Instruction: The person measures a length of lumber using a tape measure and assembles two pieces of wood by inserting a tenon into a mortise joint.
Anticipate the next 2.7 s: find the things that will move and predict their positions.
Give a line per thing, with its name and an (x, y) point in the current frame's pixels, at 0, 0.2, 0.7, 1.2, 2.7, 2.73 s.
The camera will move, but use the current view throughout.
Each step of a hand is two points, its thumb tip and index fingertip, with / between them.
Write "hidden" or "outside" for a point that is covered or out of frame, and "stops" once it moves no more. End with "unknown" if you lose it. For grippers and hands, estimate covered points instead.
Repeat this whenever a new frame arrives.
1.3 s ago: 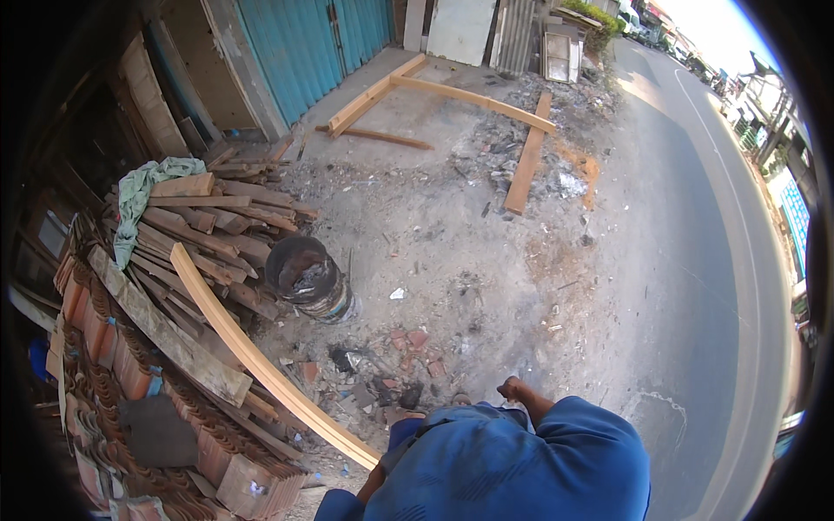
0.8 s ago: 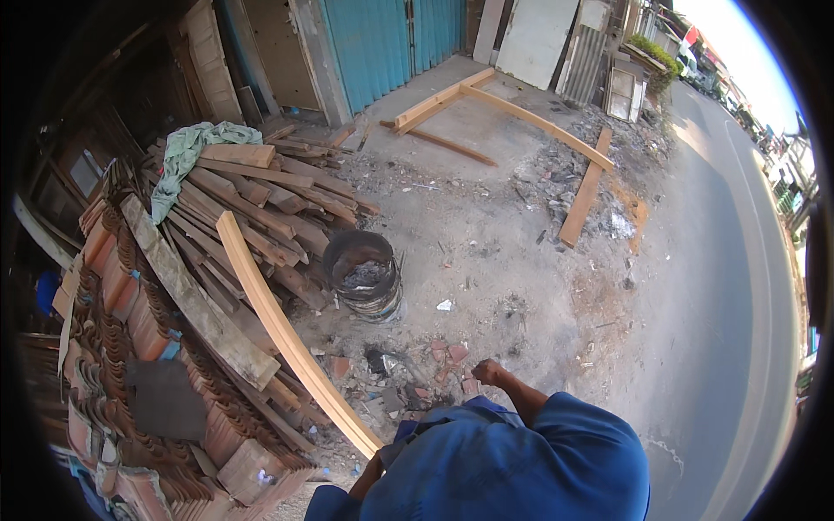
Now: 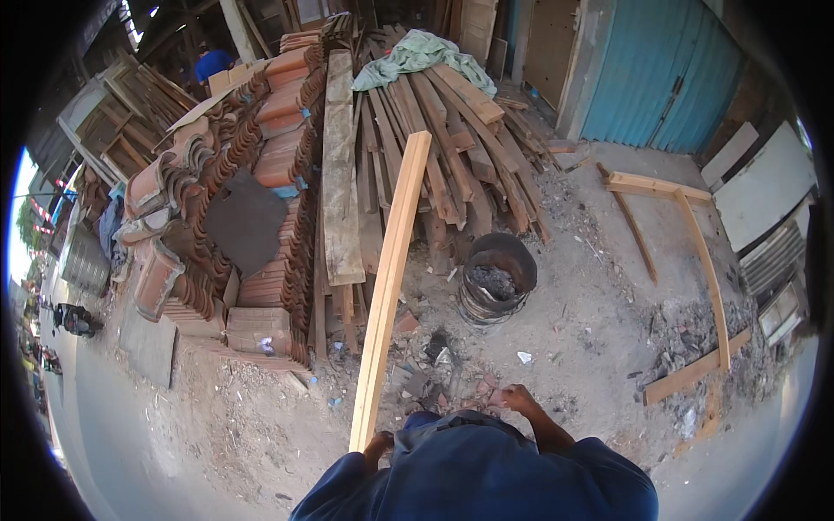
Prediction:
left hand: (398, 444)/(395, 445) (420, 446)/(418, 448) (423, 466)/(424, 464) (378, 458)/(379, 454) (314, 515)/(316, 517) (307, 511)/(308, 514)
right hand: (495, 400)/(495, 401) (526, 412)/(529, 418) (510, 371)/(510, 374) (442, 401)/(446, 400) (435, 479)/(443, 471) (441, 482)/(449, 473)

